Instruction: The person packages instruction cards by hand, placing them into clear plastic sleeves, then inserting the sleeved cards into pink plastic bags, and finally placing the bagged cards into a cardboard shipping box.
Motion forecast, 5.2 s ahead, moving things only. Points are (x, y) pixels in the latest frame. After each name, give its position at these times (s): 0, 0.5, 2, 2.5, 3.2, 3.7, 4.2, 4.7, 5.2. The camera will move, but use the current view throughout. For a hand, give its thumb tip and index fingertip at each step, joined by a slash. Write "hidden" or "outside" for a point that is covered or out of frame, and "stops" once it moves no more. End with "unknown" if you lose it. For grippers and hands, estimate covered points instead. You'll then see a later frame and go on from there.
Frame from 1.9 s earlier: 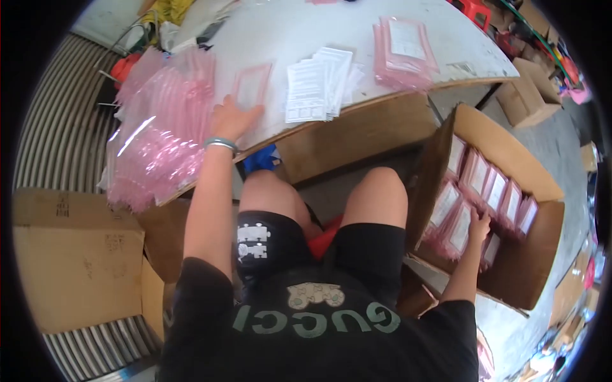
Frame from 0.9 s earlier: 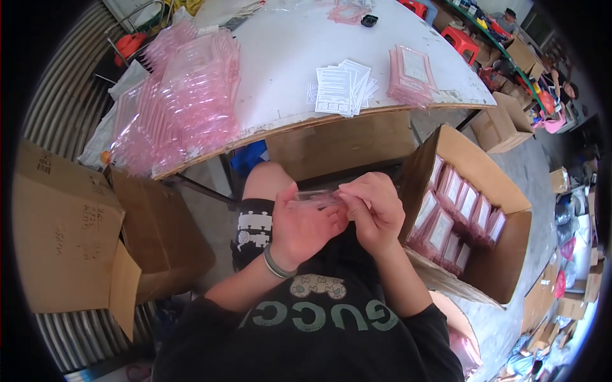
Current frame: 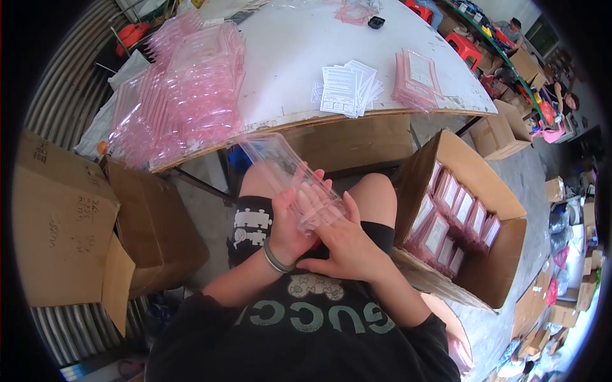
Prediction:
clear pink-edged plastic sleeve: (290, 180) (287, 176) (288, 175) (291, 178) (292, 175) (291, 175) (294, 174) (305, 175) (433, 191)
white printed instruction card: (338, 89) (338, 89) (326, 212) (299, 185) (291, 174) (290, 171) (293, 172) (298, 174) (429, 188)
left hand: (282, 184)/(308, 166) (277, 192)/(308, 158) (258, 160)/(310, 167) (264, 166)/(316, 162) (281, 190)/(325, 163) (281, 186)/(317, 161) (285, 188)/(324, 162) (285, 181)/(319, 169) (379, 215)/(381, 203)
right hand: (302, 257)/(302, 209) (297, 250)/(299, 192) (374, 225)/(374, 215) (333, 217)/(334, 202) (326, 219)/(330, 198) (324, 207)/(332, 193) (324, 215)/(332, 195) (325, 218)/(332, 203) (444, 209)/(436, 206)

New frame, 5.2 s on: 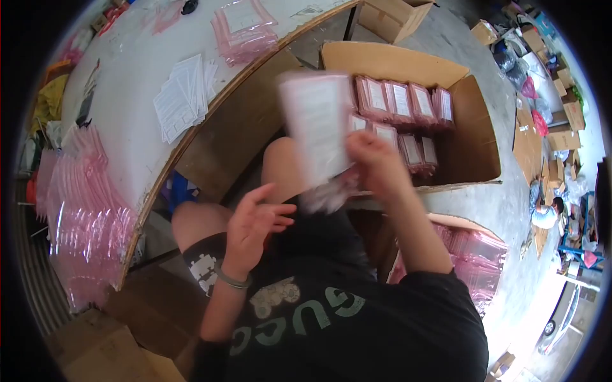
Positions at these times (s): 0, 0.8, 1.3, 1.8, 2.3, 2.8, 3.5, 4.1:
clear pink-edged plastic sleeve: (318, 134) (384, 150) stops
white printed instruction card: (318, 129) (384, 147) stops
clear pink-edged plastic sleeve: hidden (39, 221) (54, 221) (57, 205) hidden (62, 271) (74, 266) (92, 234)
left hand: (269, 211)/(273, 188) (50, 251)/(31, 245) (60, 250)/(53, 240) (62, 227)/(48, 220) unknown
right hand: (350, 140)/(340, 142) (329, 240)/(331, 198) unknown

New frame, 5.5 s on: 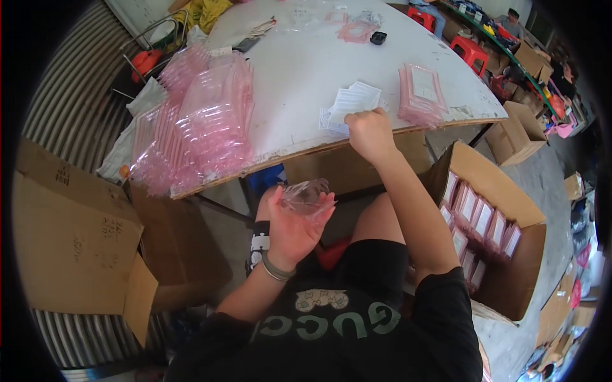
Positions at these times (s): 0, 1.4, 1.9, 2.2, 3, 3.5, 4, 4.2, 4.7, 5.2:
clear pink-edged plastic sleeve: (305, 196) (295, 200) (303, 206) (304, 209) (300, 208) (299, 208) (417, 230) (472, 244) (456, 242) (452, 250)
white printed instruction card: (348, 108) (317, 233) (313, 221) (308, 212) (301, 206) (297, 206) (422, 226) (474, 241) (457, 240) (453, 248)
clear pink-edged plastic sleeve: hidden hidden hidden hidden hidden hidden hidden hidden (209, 101) (205, 61)
left hand: (277, 188)/(314, 186) (271, 191)/(324, 196) (271, 196)/(328, 189) (270, 200)/(328, 187) (294, 230)/(321, 178) (294, 238)/(323, 181) (363, 238)/(370, 242) (276, 171)/(279, 149) (193, 102)/(183, 115) (176, 93)/(183, 89)
right hand: (355, 127)/(352, 128) (368, 264)/(361, 243) (350, 257)/(338, 234) (344, 251)/(338, 231) (340, 240)/(335, 224) (335, 242)/(330, 221) (436, 224)/(436, 213) (483, 232)/(486, 232) (465, 217)/(473, 213) (372, 201)/(389, 167)

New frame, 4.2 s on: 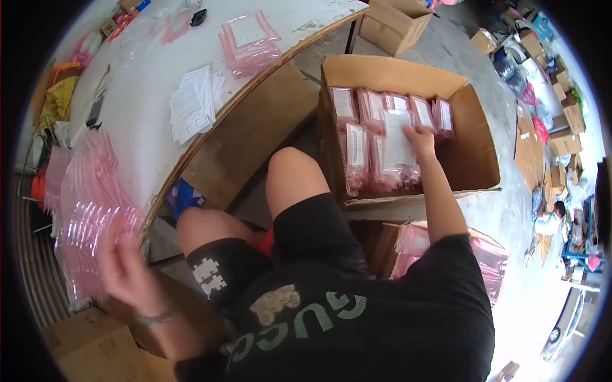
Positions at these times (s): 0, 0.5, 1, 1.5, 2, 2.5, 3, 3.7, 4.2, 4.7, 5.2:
clear pink-edged plastic sleeve: (399, 142) (380, 150) (375, 158) stops
white printed instruction card: (399, 138) (380, 148) (376, 155) stops
clear pink-edged plastic sleeve: hidden (79, 200) (39, 197) (189, 210) (192, 215) (191, 214) (196, 211) (187, 201) (190, 212) (196, 192) (181, 226)
left hand: (125, 236)/(118, 215) (68, 213)/(72, 226) (42, 237)/(44, 228) (162, 195)/(209, 168) (155, 211)/(205, 177) (166, 204)/(210, 184) (187, 196)/(213, 181) (202, 210)/(220, 169) (171, 231)/(208, 171) (193, 204)/(212, 177) (221, 271)/(201, 181)
right hand: (403, 126)/(406, 124) (374, 122)/(382, 114) (185, 212)/(157, 179) (224, 213)/(201, 198) (215, 234)/(197, 224) (214, 225)/(192, 216) (222, 219)/(205, 204) (242, 268)/(208, 214) (241, 267)/(200, 226) (234, 241)/(215, 197) (240, 212)/(220, 211)

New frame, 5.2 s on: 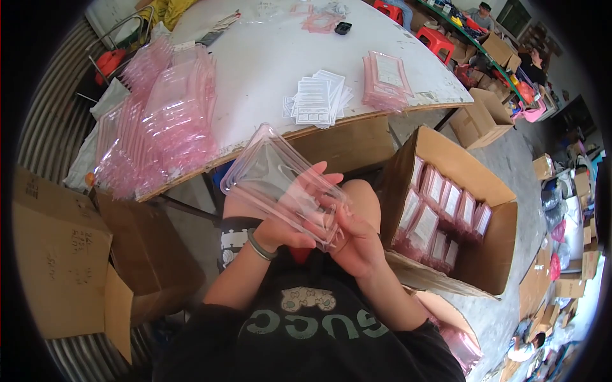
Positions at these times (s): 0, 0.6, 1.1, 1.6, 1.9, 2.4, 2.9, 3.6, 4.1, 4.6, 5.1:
clear pink-edged plastic sleeve: (285, 187) (281, 190) (261, 185) (272, 185) (275, 189) (279, 191) (276, 191) (282, 196) (282, 195) (286, 197) (288, 195)
white printed instruction card: (313, 100) (309, 99) (336, 90) (306, 209) (292, 207) (287, 202) (288, 205) (288, 203) (286, 200) (291, 200) (290, 196)
left hand: (310, 243)/(324, 164) (258, 186)/(289, 181) (237, 180)/(273, 173) (243, 175)/(294, 172) (246, 177)/(300, 175) (250, 180)/(307, 174) (241, 187)/(304, 173) (249, 189)/(310, 178) (251, 197)/(313, 178) (266, 198)/(321, 187) (269, 192)/(317, 189)
right hand: (346, 207)/(320, 197) (314, 118)/(319, 105) (362, 103)/(347, 87) (353, 221)/(346, 202) (335, 229)/(326, 207) (326, 228)/(316, 206) (330, 237)/(320, 215) (327, 234)/(321, 214) (327, 241)/(322, 222) (330, 239)/(329, 221) (319, 230)/(319, 214)

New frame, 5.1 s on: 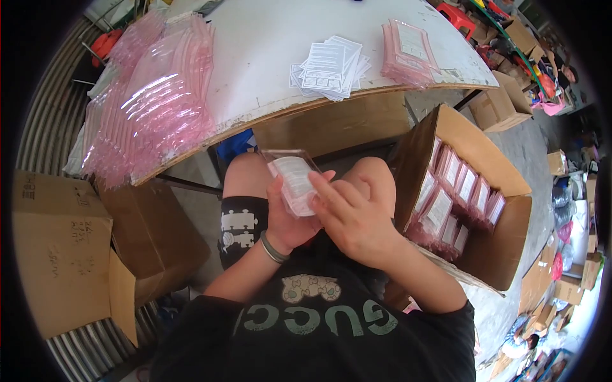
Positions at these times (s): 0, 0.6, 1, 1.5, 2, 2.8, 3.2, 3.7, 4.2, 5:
clear pink-edged plastic sleeve: (294, 180) (299, 181) (305, 192) (304, 186) (300, 176) (305, 191) (299, 188) (297, 192) (293, 184) (442, 213)
white printed instruction card: (295, 183) (300, 182) (306, 193) (303, 183) (302, 176) (306, 189) (297, 186) (297, 189) (295, 181) (446, 210)
left hand: (271, 175)/(327, 171) (284, 178)/(329, 174) (282, 173)/(322, 173) (277, 171)/(314, 168) (283, 170)/(319, 162) (288, 177)/(315, 165) (266, 170)/(310, 169) (265, 181)/(318, 170) (269, 174)/(321, 168) (319, 173)/(322, 162)
right hand: (328, 223)/(329, 204) (327, 210)/(331, 193) (330, 226)/(334, 211) (324, 240)/(320, 215) (316, 239)/(311, 210) (314, 251)/(311, 217) (340, 226)/(332, 207) (332, 232)/(334, 215) (334, 239)/(326, 224) (446, 223)/(445, 225)

